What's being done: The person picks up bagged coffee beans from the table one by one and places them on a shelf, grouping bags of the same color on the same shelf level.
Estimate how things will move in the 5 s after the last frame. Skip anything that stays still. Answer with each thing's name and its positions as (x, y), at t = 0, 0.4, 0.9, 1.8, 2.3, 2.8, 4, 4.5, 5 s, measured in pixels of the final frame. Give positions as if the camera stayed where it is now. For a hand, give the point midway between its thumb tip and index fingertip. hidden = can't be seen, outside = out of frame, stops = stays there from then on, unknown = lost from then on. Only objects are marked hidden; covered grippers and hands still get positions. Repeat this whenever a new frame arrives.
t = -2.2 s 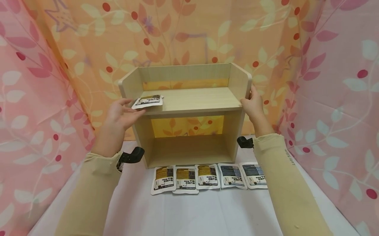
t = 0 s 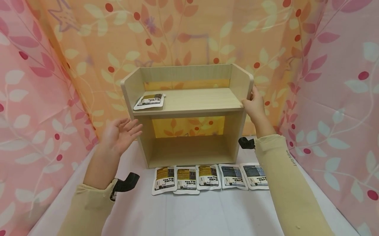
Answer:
left hand: (125, 118) (123, 126) (125, 137) (129, 148) (128, 155) (131, 158) (137, 169) (139, 171) (143, 176)

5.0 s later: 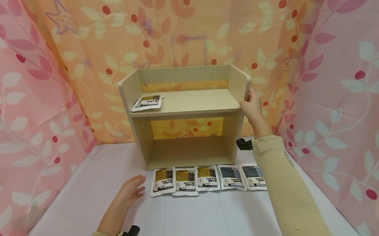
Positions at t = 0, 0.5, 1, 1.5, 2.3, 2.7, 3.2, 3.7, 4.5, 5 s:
left hand: (142, 178) (143, 180) (149, 184) (151, 187) (152, 185) (155, 185) (157, 182) (155, 181) (151, 181) (151, 180)

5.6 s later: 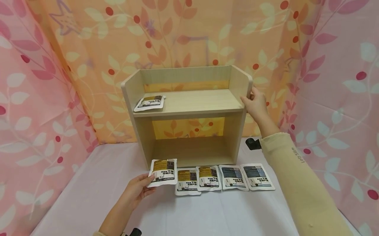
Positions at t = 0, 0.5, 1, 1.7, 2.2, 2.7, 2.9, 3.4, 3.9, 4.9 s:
white and yellow coffee bag: (163, 172) (162, 169) (163, 165) (159, 158) (161, 152) (165, 146) (165, 144) (167, 137) (168, 131) hidden
left hand: (152, 177) (150, 173) (150, 170) (146, 163) (147, 157) (151, 151) (151, 149) (153, 142) (154, 136) unknown

